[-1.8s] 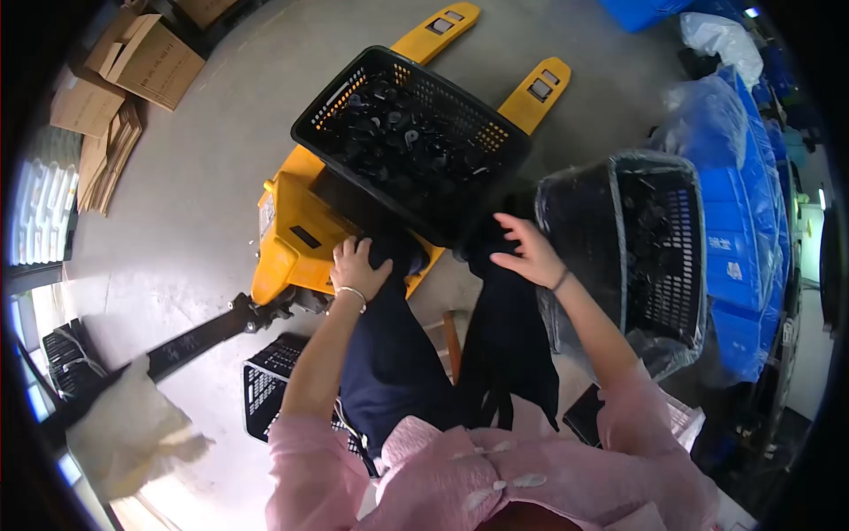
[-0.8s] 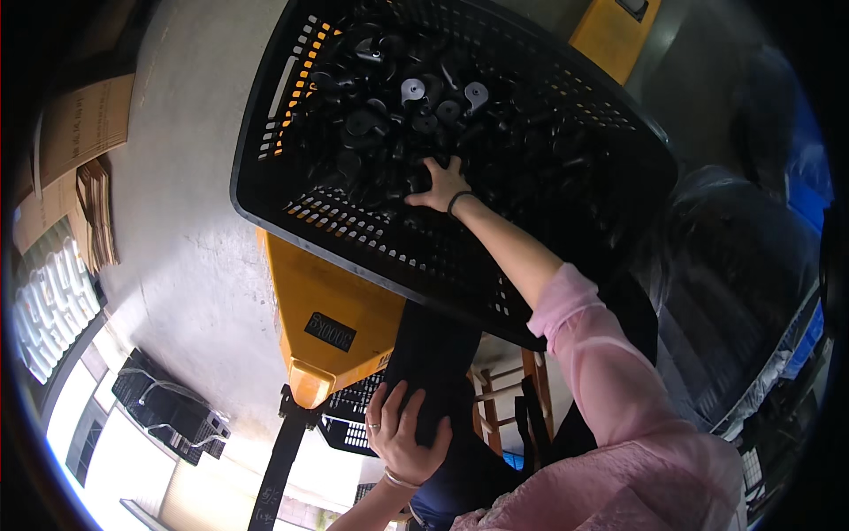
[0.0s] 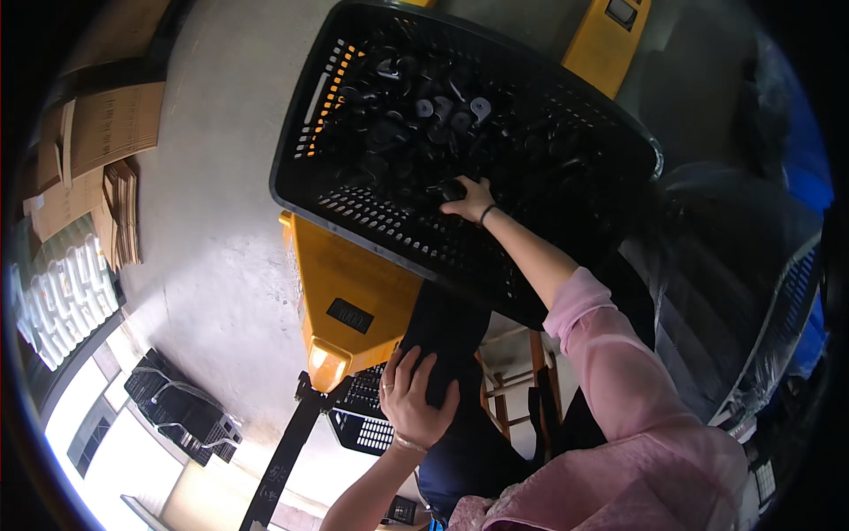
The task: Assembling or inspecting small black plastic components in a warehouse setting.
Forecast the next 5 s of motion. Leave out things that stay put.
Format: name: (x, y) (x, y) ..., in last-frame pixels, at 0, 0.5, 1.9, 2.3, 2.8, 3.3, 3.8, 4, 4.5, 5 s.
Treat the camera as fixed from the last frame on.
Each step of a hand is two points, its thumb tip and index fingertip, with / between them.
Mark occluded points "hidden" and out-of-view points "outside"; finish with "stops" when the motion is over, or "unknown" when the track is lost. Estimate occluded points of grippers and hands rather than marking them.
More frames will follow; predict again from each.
bunch of black plastic caster wheels: (454, 190) (549, 425) outside outside outside outside outside outside hidden hidden
black plastic caster wheel: hidden hidden outside (577, 521) (585, 523) (567, 516) (584, 511) (584, 508) (584, 511) (613, 506)
left hand: (447, 386)/(432, 358) (467, 424)/(468, 385) outside outside stops
right hand: (444, 211)/(454, 178) (565, 445)/(543, 389) outside (587, 527)/(582, 509) (604, 530)/(606, 512) (576, 519)/(565, 510) (590, 517)/(598, 506) (589, 515)/(601, 503) (595, 525)/(596, 497) (619, 506)/(582, 507)

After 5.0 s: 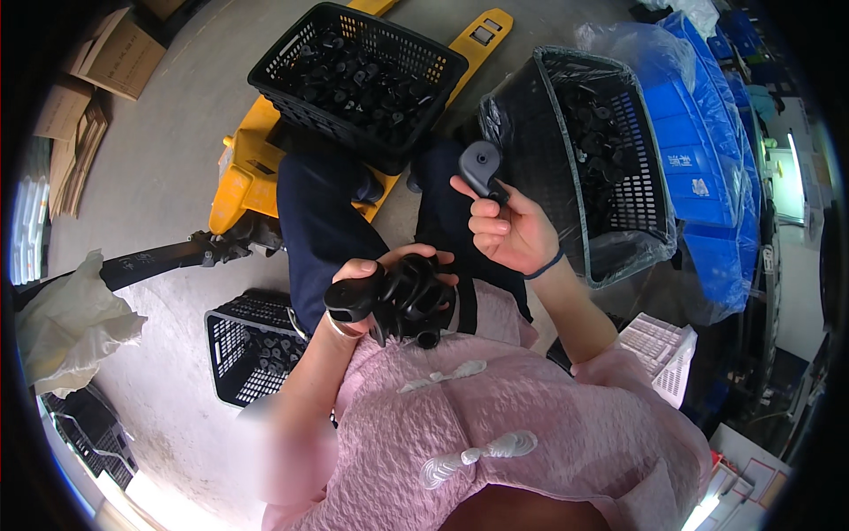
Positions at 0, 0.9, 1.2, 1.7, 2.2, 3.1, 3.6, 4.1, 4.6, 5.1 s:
bunch of black plastic caster wheels: hidden hidden (403, 299) (404, 297) (402, 317) (422, 298) (420, 297) stops
black plastic caster wheel: (482, 169) (484, 164) (473, 174) (540, 155) hidden hidden hidden hidden hidden hidden
black plastic caster wheel: hidden hidden hidden hidden (383, 298) (470, 173) (435, 177) (436, 184) (470, 161) (519, 163)
right hand: (495, 182)/(451, 185) (510, 168)/(476, 164) (493, 190)/(477, 169) (559, 171)/(553, 150) (391, 314)/(369, 278) (466, 140)/(430, 162) (440, 189)/(443, 136) (464, 198)/(455, 185) (485, 177)/(476, 152) (543, 155)/(520, 158)

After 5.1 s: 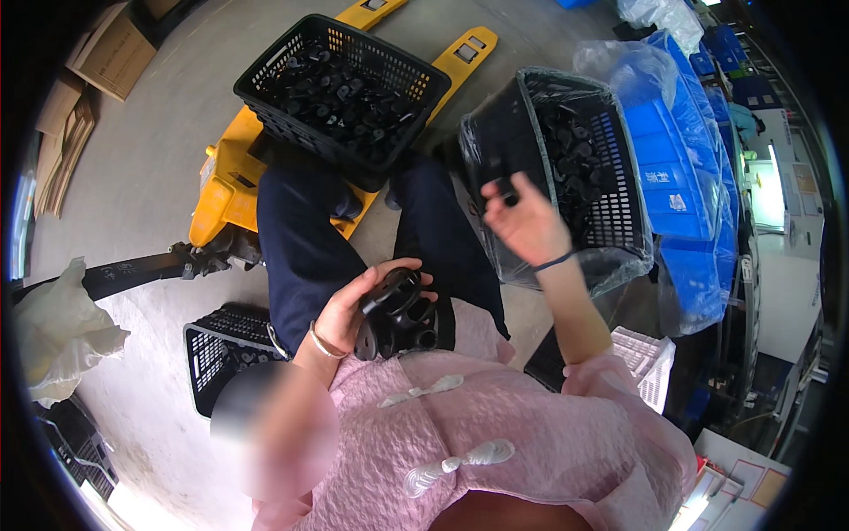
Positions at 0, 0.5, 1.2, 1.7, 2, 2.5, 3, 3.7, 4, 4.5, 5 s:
bunch of black plastic caster wheels: (395, 316) (404, 318) (402, 318) (404, 323) (400, 317) (401, 317) (403, 321) (399, 324) (400, 317) (406, 322) (416, 331)
black plastic caster wheel: hidden (414, 284) (418, 246) (428, 269) (423, 220) (405, 259) (423, 256) hidden hidden hidden hidden
black plastic caster wheel: hidden hidden hidden hidden hidden hidden hidden (403, 285) (425, 250) (429, 267) (419, 271)
left hand: (371, 266)/(417, 261) (370, 249)/(420, 260) (383, 262)/(432, 264) (395, 293)/(432, 268) (394, 291)/(433, 262) (374, 261)/(428, 267) (392, 274)/(435, 269) (372, 251)/(424, 261) (382, 258)/(434, 270) (390, 262)/(436, 272) (425, 284)/(438, 279)
right hand: (526, 176)/(503, 178) (427, 296)/(400, 260) (434, 258)/(411, 228) (427, 285)/(408, 255) (439, 232)/(439, 203) (442, 263)/(420, 248) (461, 273)/(447, 250) (430, 279)/(409, 261) (449, 237)/(426, 228) (442, 248)/(433, 246) (425, 261)/(434, 262)

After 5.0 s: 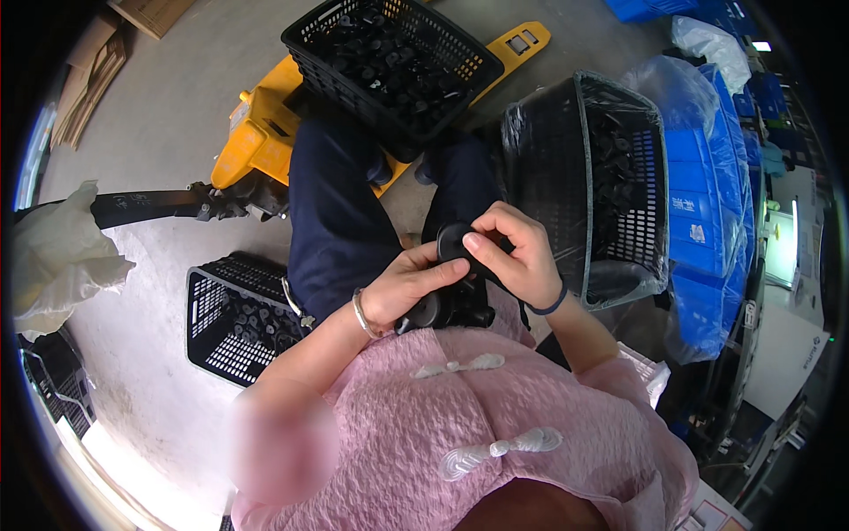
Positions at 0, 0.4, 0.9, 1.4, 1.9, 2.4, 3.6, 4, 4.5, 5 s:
bunch of black plastic caster wheels: (444, 307) (446, 305) (443, 308) (441, 306) (452, 308) (424, 304) (386, 263) (388, 266) (392, 257) hidden
black plastic caster wheel: (459, 246) (461, 246) (462, 255) (477, 253) (485, 273) (472, 263) (448, 199) (448, 201) hidden hidden
black plastic caster wheel: hidden hidden hidden hidden hidden hidden hidden hidden (409, 239) (458, 214)
black plastic caster wheel: hidden hidden hidden hidden hidden hidden hidden hidden (378, 269) (431, 255)
left hand: (463, 260)/(474, 257) (462, 263)/(476, 261) (459, 264)/(476, 254) (451, 267)/(470, 255) (465, 308)/(479, 277) (449, 270)/(471, 252) (392, 228)/(413, 232) (391, 231)/(415, 233) (391, 228)/(415, 206) (425, 220)/(438, 198)
right hand: (469, 237)/(475, 239) (475, 228)/(480, 245) (488, 257)/(495, 246) (508, 259)/(508, 226) (486, 263)/(483, 251) (515, 261)/(492, 236) (466, 208)/(457, 187) (468, 210)/(457, 187) (595, 183)/(570, 171) (479, 217)/(469, 198)

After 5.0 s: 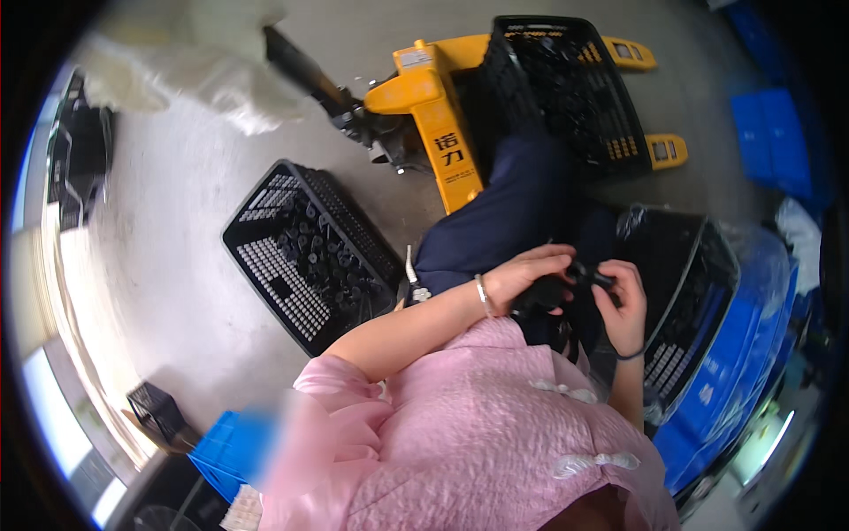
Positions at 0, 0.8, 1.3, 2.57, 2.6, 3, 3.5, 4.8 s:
black plastic caster wheel: (586, 275) (578, 247) (579, 264) (625, 257) (647, 260) hidden hidden hidden
black plastic caster wheel: (547, 293) (525, 285) (530, 293) (533, 297) (532, 294) (553, 276) (578, 264) (581, 273)
left hand: (566, 265)/(575, 252) (545, 251)/(556, 237) (551, 267)/(564, 242) (546, 243)/(555, 286) (545, 243)/(555, 283) (557, 252)/(573, 251) (550, 230)/(562, 242) (561, 262)/(572, 248)
right hand: (598, 286)/(602, 268) (593, 266)/(600, 245) (595, 282)/(607, 265) (641, 269)/(639, 253) (658, 270)/(661, 255) (608, 306)/(608, 290) (572, 293)/(572, 277) (597, 285)/(603, 254)

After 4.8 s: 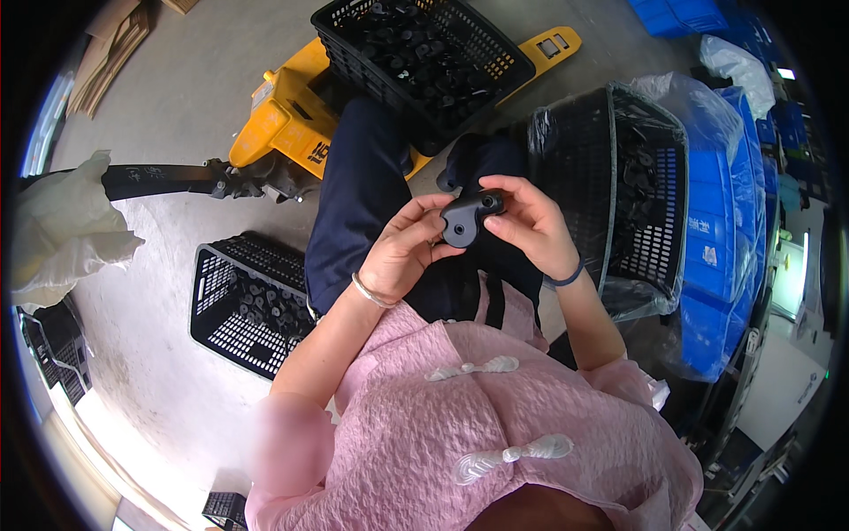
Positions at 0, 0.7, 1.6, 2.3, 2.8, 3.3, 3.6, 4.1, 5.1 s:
black plastic caster wheel: (467, 218) (613, 185) hidden hidden hidden hidden hidden hidden hidden
black plastic caster wheel: hidden hidden (421, 155) hidden hidden hidden hidden hidden (499, 167)
left hand: (437, 218)/(448, 197) (373, 172)/(389, 164) (290, 213)/(296, 216) (315, 286)/(321, 285) (366, 289)/(372, 287) (375, 264)/(382, 261) (342, 231)/(349, 230) (295, 191)/(323, 183) (463, 173)/(483, 141)
right hand: (489, 222)/(482, 186) (617, 193)/(630, 178) (492, 182)/(509, 157) (538, 185)/(549, 167) (553, 181)/(570, 165) (542, 181)/(552, 159) (513, 183)/(518, 162) (478, 196)/(490, 172) (552, 182)/(512, 181)

